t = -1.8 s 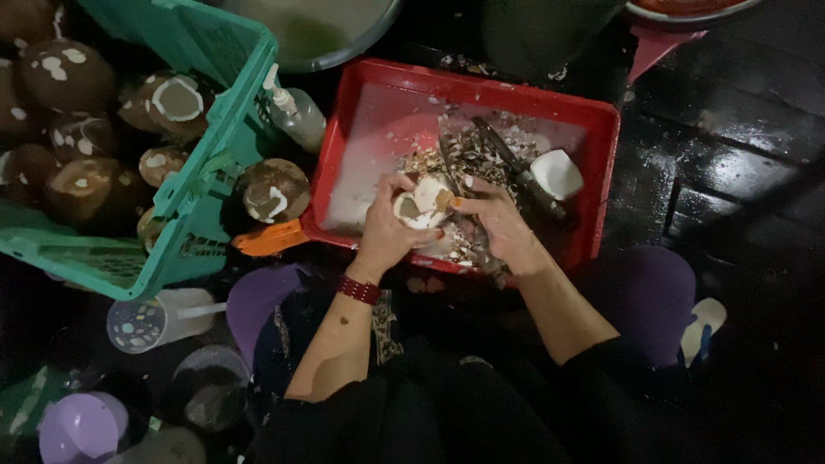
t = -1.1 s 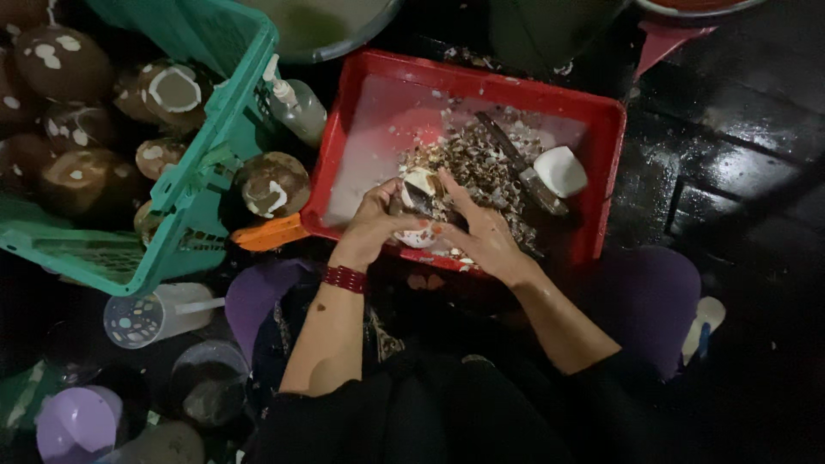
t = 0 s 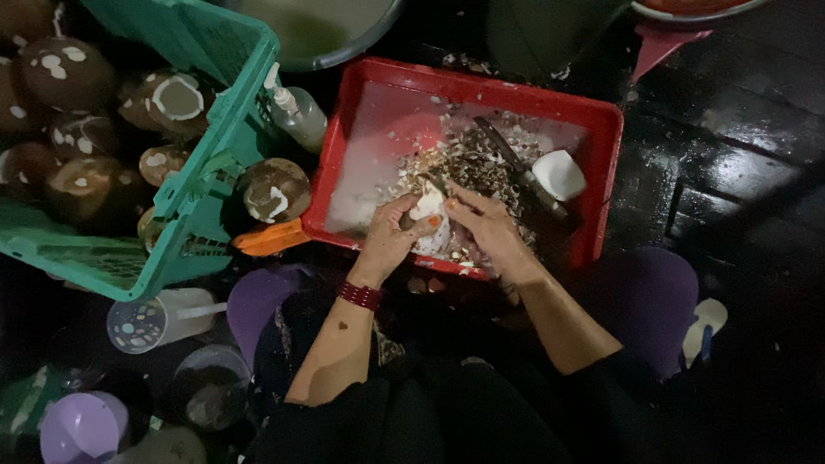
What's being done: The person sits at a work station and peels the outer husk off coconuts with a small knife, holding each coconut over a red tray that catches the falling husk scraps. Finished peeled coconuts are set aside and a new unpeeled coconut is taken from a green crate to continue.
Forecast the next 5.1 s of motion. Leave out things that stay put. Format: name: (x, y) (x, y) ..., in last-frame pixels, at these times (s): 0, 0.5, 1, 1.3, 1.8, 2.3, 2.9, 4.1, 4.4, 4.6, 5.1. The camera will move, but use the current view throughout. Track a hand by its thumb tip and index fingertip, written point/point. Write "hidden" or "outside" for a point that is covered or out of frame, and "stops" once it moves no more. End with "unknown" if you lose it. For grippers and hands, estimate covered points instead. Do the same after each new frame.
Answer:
small dark knife: (447, 195) (434, 211) (434, 207) (452, 194) (431, 223) (432, 221) (451, 192) (444, 197) (453, 196) (432, 224) (433, 211)
left hand: (436, 223)/(431, 208) (422, 223)/(426, 204) (421, 221)/(426, 204) (426, 216)/(431, 205) (408, 230)/(425, 211) (412, 226)/(416, 212) (424, 220)/(429, 212) (426, 222)/(437, 209) (418, 212)/(427, 198) (408, 207)/(416, 181) (414, 209)/(421, 197)
right hand: (450, 210)/(445, 185) (435, 232)/(443, 174) (432, 225)/(440, 180) (456, 207)/(445, 207) (430, 237)/(437, 177) (439, 237)/(443, 186) (450, 214)/(445, 198) (437, 216)/(448, 186) (454, 204)/(452, 183) (429, 243)/(439, 177) (433, 229)/(441, 186)

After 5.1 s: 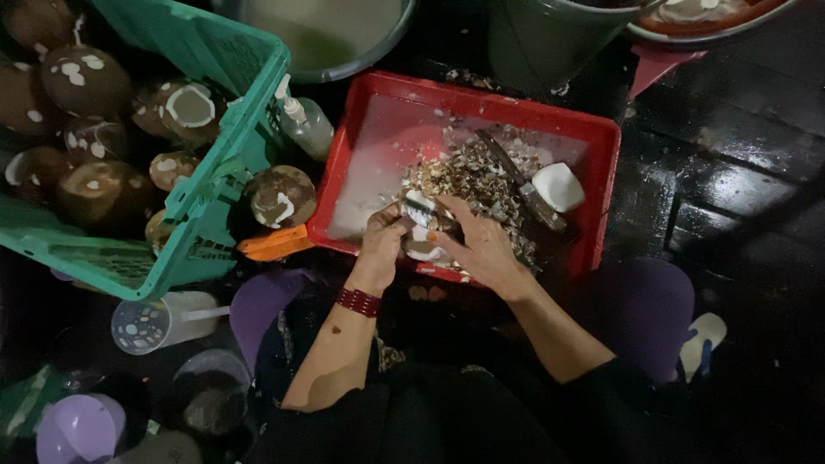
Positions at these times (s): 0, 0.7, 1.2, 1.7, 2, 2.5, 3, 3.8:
small dark knife: (434, 220) (440, 211) (440, 218) (453, 210) (434, 221) (434, 208) (436, 218) (454, 188)
left hand: (415, 219)/(422, 207) (426, 222)/(429, 205) (421, 229)/(422, 193) (440, 226)/(425, 193) (427, 231)/(419, 229) (431, 229)/(429, 219) (425, 230)/(421, 219) (414, 216)/(417, 197)
right hand: (434, 238)/(443, 197) (441, 228)/(447, 205) (436, 233)/(443, 196) (451, 218)/(450, 202) (433, 233)/(440, 173) (433, 223)/(443, 181) (435, 233)/(432, 175) (462, 207)/(468, 203)

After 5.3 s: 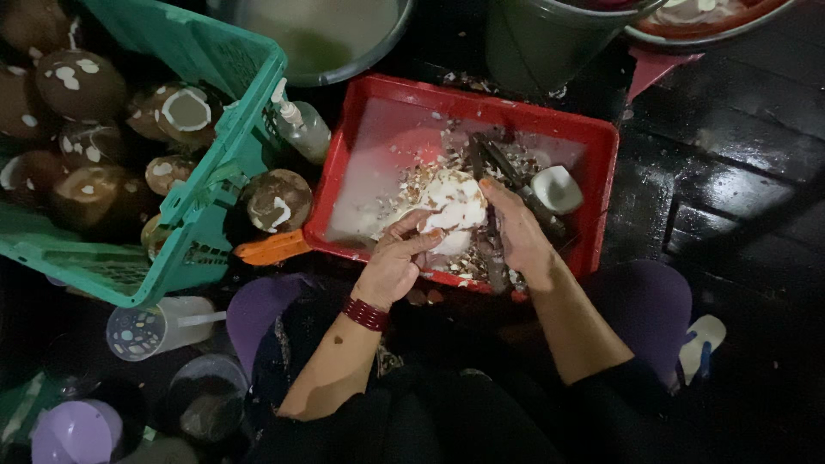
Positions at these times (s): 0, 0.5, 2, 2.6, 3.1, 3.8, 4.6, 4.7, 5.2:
white peeled coconut: (451, 210) (430, 215) (454, 202) (412, 208) (393, 180) (418, 201) (411, 175) (419, 160) (403, 51)
small dark knife: (487, 213) (498, 211) (486, 213) (505, 199) (468, 227) (512, 238) stops
left hand: (432, 239)/(437, 217) (425, 227)/(428, 215) (445, 244)/(438, 193) (396, 204)/(398, 194) (387, 198)/(368, 174) (400, 197)/(386, 193) (407, 209)/(410, 169) (404, 204)/(413, 169) (368, 90)/(369, 76)
right hand: (483, 193)/(459, 183) (486, 195)/(494, 168) (493, 183)/(456, 192) (487, 197)/(486, 182) (464, 229)/(471, 213) (455, 222)/(458, 214) (411, 204)/(416, 137) (420, 179)/(422, 130) (407, 43)/(393, 6)

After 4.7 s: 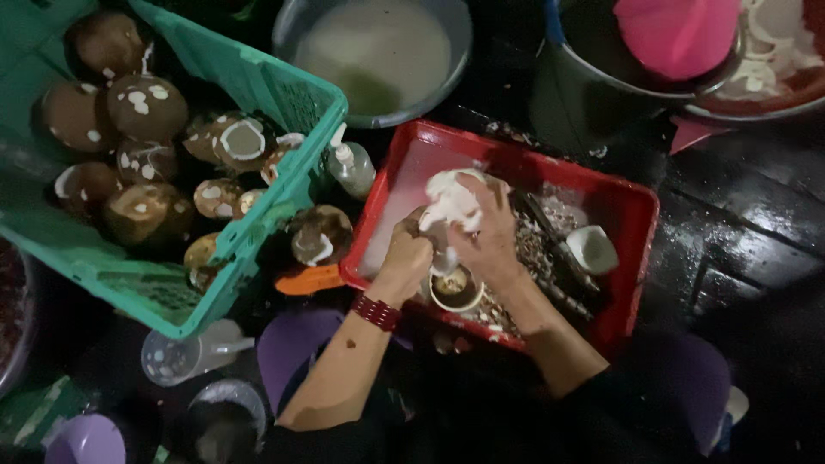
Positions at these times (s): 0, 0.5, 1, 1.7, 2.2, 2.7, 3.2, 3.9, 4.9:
white peeled coconut: (454, 202) (448, 96) (410, 97) (515, 165) (795, 124) hidden hidden hidden hidden
left hand: (433, 241)/(444, 207) (409, 129)/(411, 115) (396, 81)/(371, 71) (488, 139)/(518, 142) (484, 212)/(467, 189) (407, 219)/(408, 221) (431, 229)/(419, 209) (231, 107)/(213, 97) (246, 200)/(226, 150)
right hand: (455, 223)/(463, 177) (453, 89)/(444, 54) (401, 93)/(369, 73) (514, 170)/(527, 126) (800, 85)/(790, 67) (554, 250)/(549, 240) (542, 274)/(556, 229) (566, 253)/(572, 223) (482, 289)/(472, 260)

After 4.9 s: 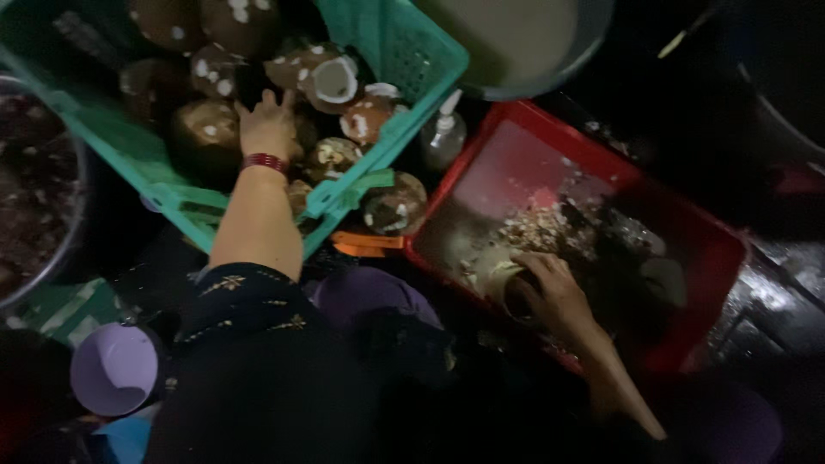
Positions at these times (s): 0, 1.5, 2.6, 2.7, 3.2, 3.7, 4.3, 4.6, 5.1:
small dark knife: hidden (629, 255) (530, 293) (533, 293) (535, 290) (543, 269) (549, 261) (614, 243) (566, 295)
small brown coconut with white patches: (291, 133) (513, 255) (508, 254) (509, 256) (506, 255) (507, 248) (507, 247) (524, 271) (514, 253)
left hand: (301, 137)/(293, 79) (522, 296)/(514, 220) (519, 296)/(521, 228) (521, 301)/(521, 229) (517, 291)/(506, 230) (519, 265)/(492, 217) (521, 274)/(494, 224) (542, 300)/(522, 238) (525, 293)/(525, 220)
right hand: (520, 287)/(517, 257) (611, 258)/(625, 223) (518, 304)/(542, 240) (521, 302)/(545, 241) (518, 299)/(538, 241) (515, 275)/(543, 231) (527, 273)/(547, 228) (585, 240)/(598, 218) (546, 286)/(581, 231)

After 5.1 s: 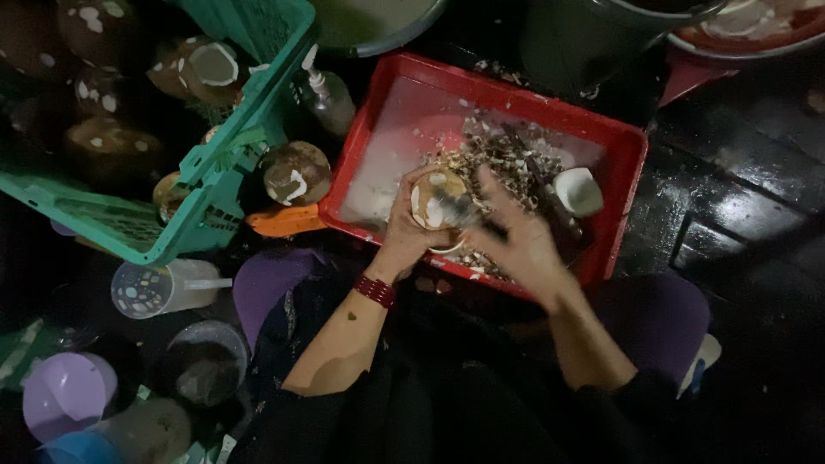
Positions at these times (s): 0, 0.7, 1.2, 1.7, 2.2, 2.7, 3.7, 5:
small dark knife: (470, 215) (475, 226) (453, 225) (445, 222) (444, 211) (484, 189) (499, 200) (451, 223)
left hand: (460, 237)/(442, 168) (461, 229)/(416, 164) (452, 214)/(434, 166) (449, 233)/(436, 176) (431, 221)/(413, 174) (459, 229)/(435, 173) (455, 230)/(426, 169) (466, 244)/(446, 179)
right hand: (471, 221)/(490, 162) (475, 216)/(460, 192) (446, 239)/(460, 181) (448, 240)/(455, 181) (442, 233)/(452, 186) (474, 209)/(483, 166) (501, 198)/(478, 185) (453, 237)/(473, 172)

